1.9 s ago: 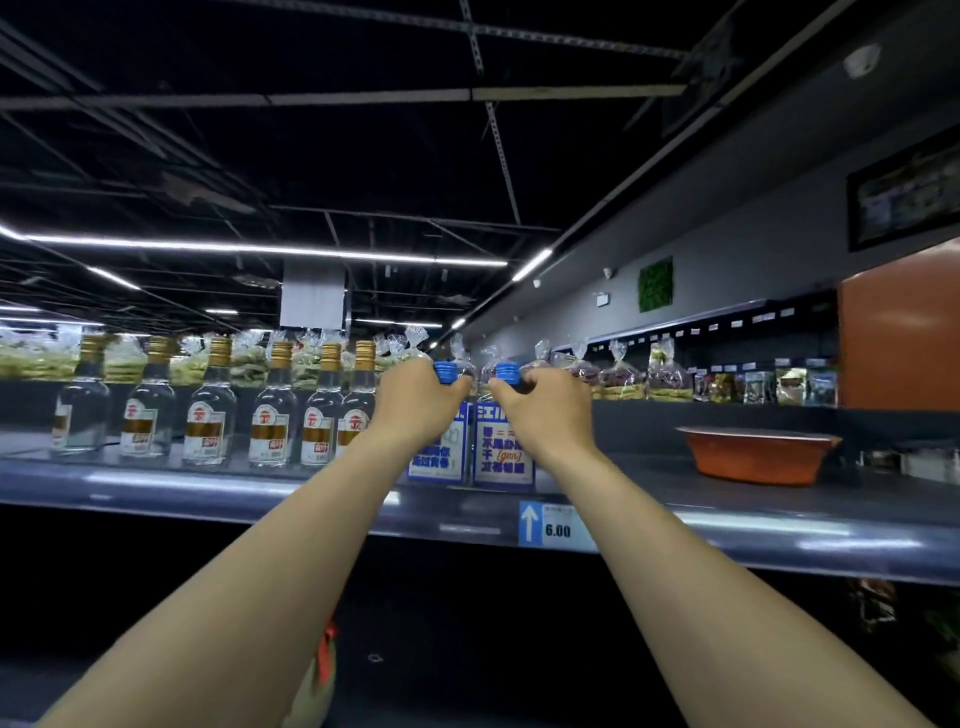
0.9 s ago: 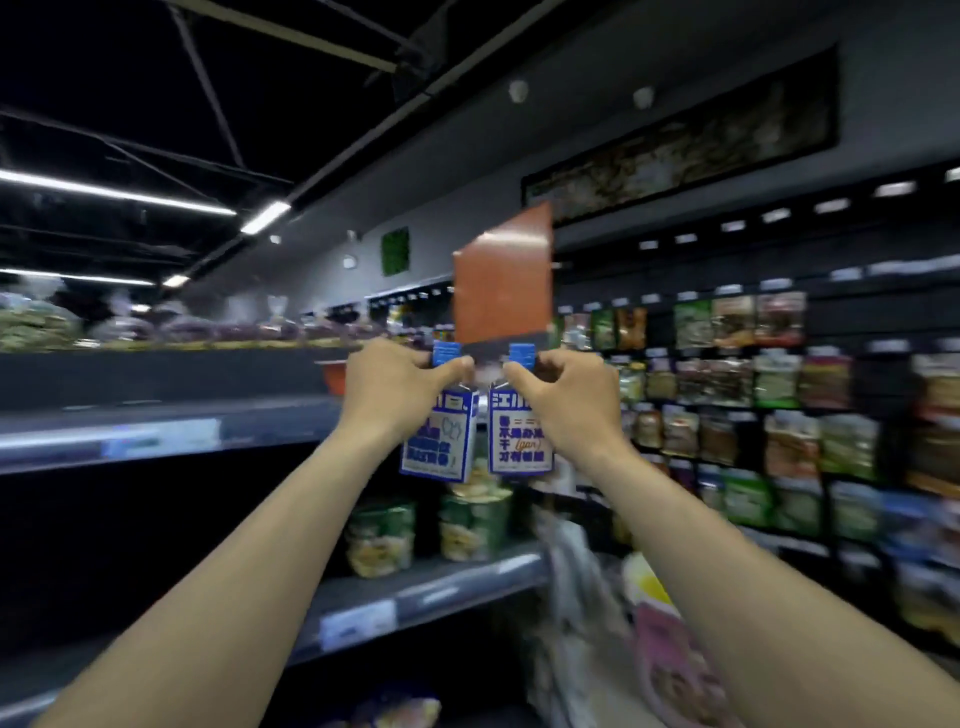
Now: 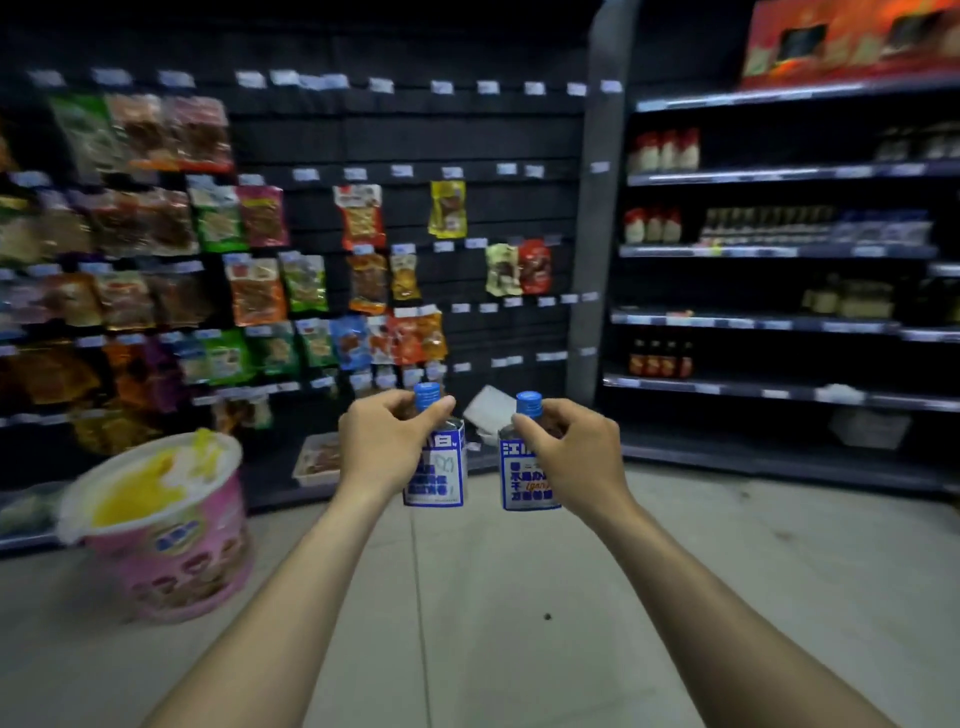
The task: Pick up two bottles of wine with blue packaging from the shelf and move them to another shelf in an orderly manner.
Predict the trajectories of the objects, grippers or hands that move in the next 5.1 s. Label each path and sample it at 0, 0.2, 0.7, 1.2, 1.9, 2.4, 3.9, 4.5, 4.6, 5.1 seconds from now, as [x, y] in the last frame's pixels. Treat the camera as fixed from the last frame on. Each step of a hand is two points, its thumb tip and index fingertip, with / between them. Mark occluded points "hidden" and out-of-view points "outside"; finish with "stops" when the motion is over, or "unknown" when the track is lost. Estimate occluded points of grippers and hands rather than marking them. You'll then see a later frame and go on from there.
blue-capped bottle with blue label: [435, 456] [536, 410] [684, 353] [764, 316] [825, 275] [864, 252] [847, 229] [851, 229] [852, 229] [861, 224]
blue-capped bottle with blue label: [528, 462] [608, 421] [737, 365] [808, 320] [863, 277] [895, 254] [869, 228] [871, 229] [872, 229] [879, 226]
left hand: [450, 399]/[437, 414] [553, 365]/[543, 373] [700, 323]/[693, 326] [780, 293]/[770, 297] [832, 257]/[826, 262] [872, 237]/[867, 242] [864, 227]/[835, 231] [865, 234]/[839, 236] [865, 234]/[839, 236] [850, 245]/[836, 235]
right hand: [515, 417]/[521, 422] [600, 383]/[604, 385] [734, 337]/[738, 341] [805, 299]/[808, 301] [860, 264]/[866, 265] [892, 240]/[895, 241] [874, 222]/[884, 215] [870, 237]/[879, 236] [870, 237]/[879, 236] [862, 242]/[864, 236]

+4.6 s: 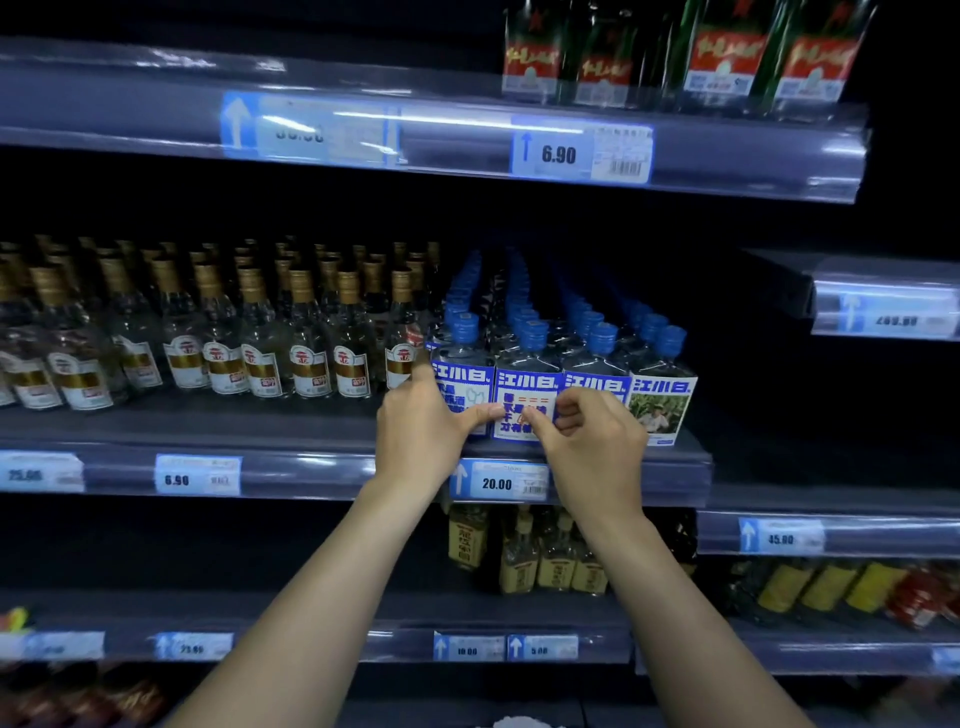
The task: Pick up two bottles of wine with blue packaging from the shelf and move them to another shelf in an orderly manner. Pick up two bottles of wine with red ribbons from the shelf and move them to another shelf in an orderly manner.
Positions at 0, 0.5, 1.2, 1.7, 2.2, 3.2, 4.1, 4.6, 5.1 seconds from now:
left hand: [507, 404]/[437, 394] [415, 487]/[366, 435] unknown
right hand: [528, 414]/[555, 412] [459, 477]/[477, 443] outside unknown

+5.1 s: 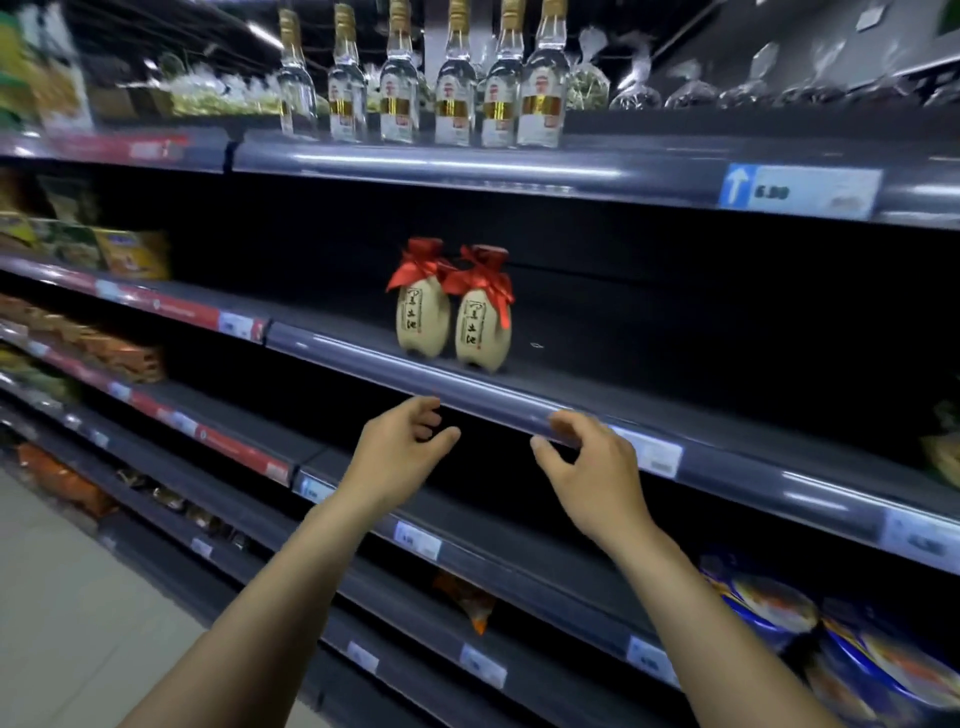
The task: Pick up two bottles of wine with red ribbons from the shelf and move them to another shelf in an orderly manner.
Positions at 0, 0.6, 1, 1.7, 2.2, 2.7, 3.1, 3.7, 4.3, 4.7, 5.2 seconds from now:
cream bottle with red ribbon: [423, 303] [419, 301] [418, 299] [469, 288] outside hidden hidden hidden hidden hidden hidden
cream bottle with red ribbon: [483, 314] [480, 310] [481, 310] [561, 317] outside hidden hidden hidden hidden hidden hidden
left hand: [454, 431]/[438, 404] [428, 329]/[409, 294] [429, 335]/[427, 300] [484, 335]/[476, 291] outside unknown
right hand: [535, 443]/[547, 426] [460, 342]/[494, 317] [447, 336]/[486, 313] [507, 343]/[561, 322] outside unknown

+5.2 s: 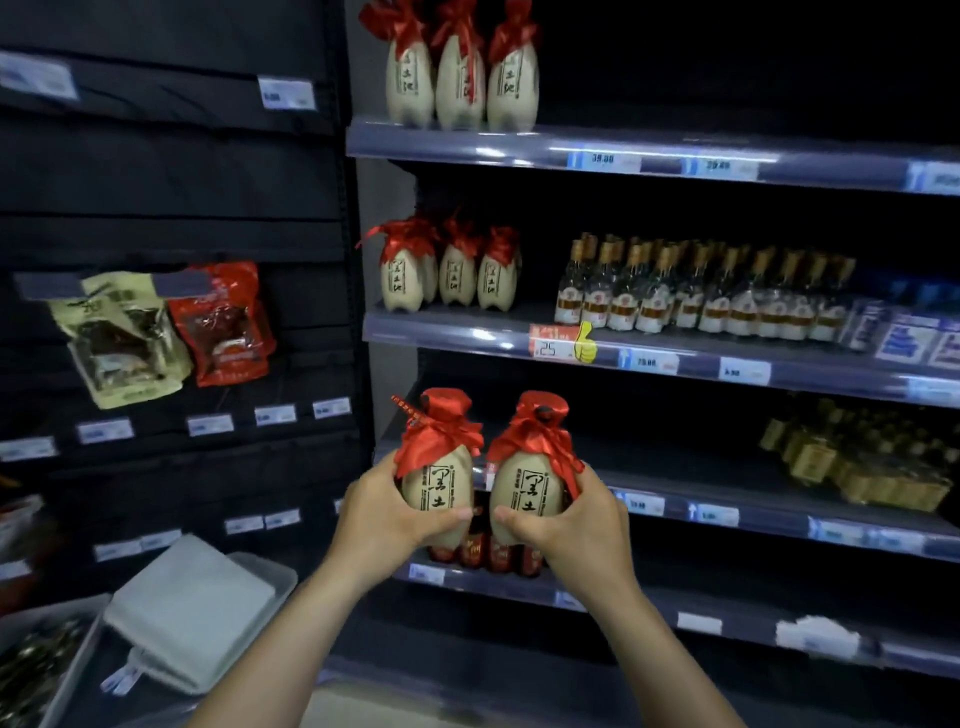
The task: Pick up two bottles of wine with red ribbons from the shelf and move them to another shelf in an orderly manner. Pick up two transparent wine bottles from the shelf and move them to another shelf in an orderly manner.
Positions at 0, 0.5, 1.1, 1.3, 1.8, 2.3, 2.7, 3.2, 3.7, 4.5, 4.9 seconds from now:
cream bottle with red ribbon: [438, 471] [454, 331] [455, 271] [454, 282] [449, 275] [445, 280] [443, 278] [436, 278] [436, 278] hidden hidden
cream bottle with red ribbon: [528, 473] [517, 346] [507, 280] [504, 288] [502, 291] [495, 291] [493, 289] [476, 289] [476, 289] hidden hidden
left hand: [471, 520]/[440, 474] [477, 355]/[452, 333] [472, 286]/[453, 259] [470, 293]/[449, 270] [441, 282]/[395, 250] [445, 294]/[385, 253] [438, 293]/[375, 254] [437, 384]/[402, 353] outside/[194, 715] unknown
right hand: [498, 518]/[534, 477] [489, 360]/[517, 339] [476, 285]/[503, 266] [472, 295]/[500, 275] [474, 297]/[503, 278] [470, 300]/[494, 287] [470, 299]/[499, 275] [462, 374]/[478, 352] [286, 708]/[290, 662] unknown

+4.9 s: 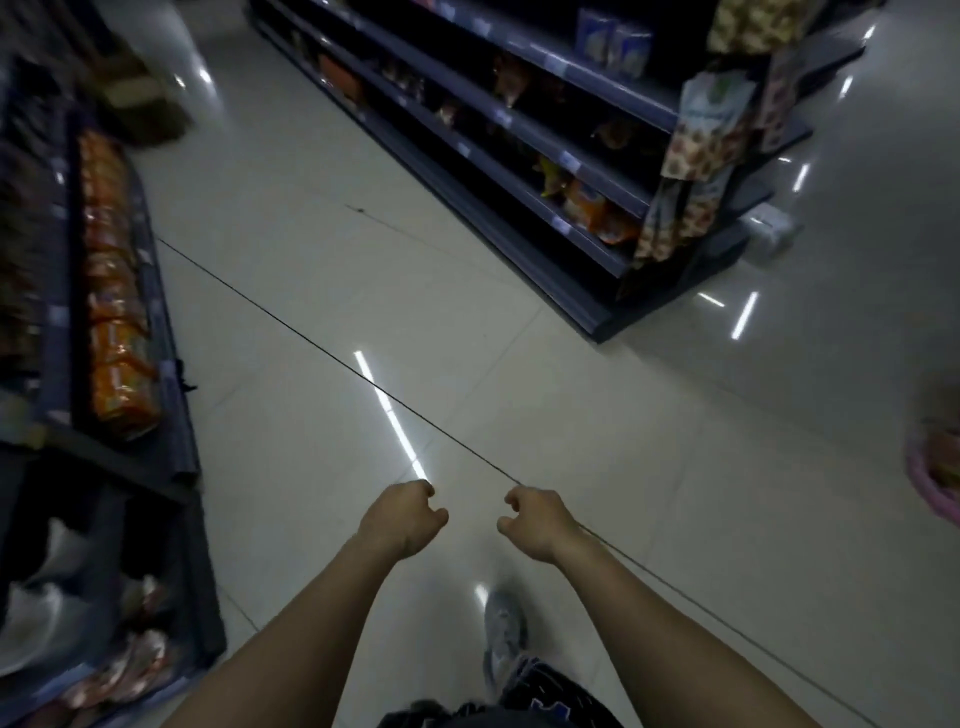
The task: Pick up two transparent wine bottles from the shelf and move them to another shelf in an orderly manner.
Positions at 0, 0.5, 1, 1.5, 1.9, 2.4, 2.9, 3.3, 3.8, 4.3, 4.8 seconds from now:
left hand: [445, 509]/[428, 489] [411, 332]/[400, 329] [388, 201]/[384, 203] [416, 101]/[415, 106] [455, 8]/[457, 10] outside outside outside outside outside outside
right hand: [497, 522]/[509, 500] [448, 333]/[458, 329] [422, 209]/[433, 211] [445, 114]/[453, 119] [479, 15]/[485, 16] outside outside outside outside outside outside

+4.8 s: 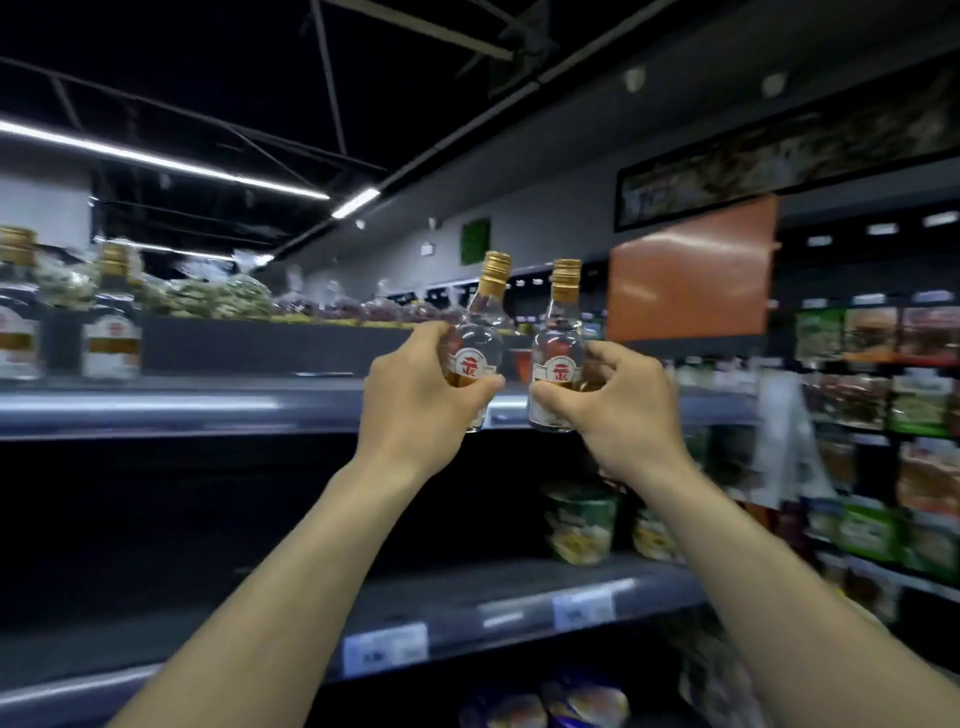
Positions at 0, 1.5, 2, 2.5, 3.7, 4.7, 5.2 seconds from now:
clear bottle with gold cap: [475, 351] outside hidden hidden hidden hidden hidden

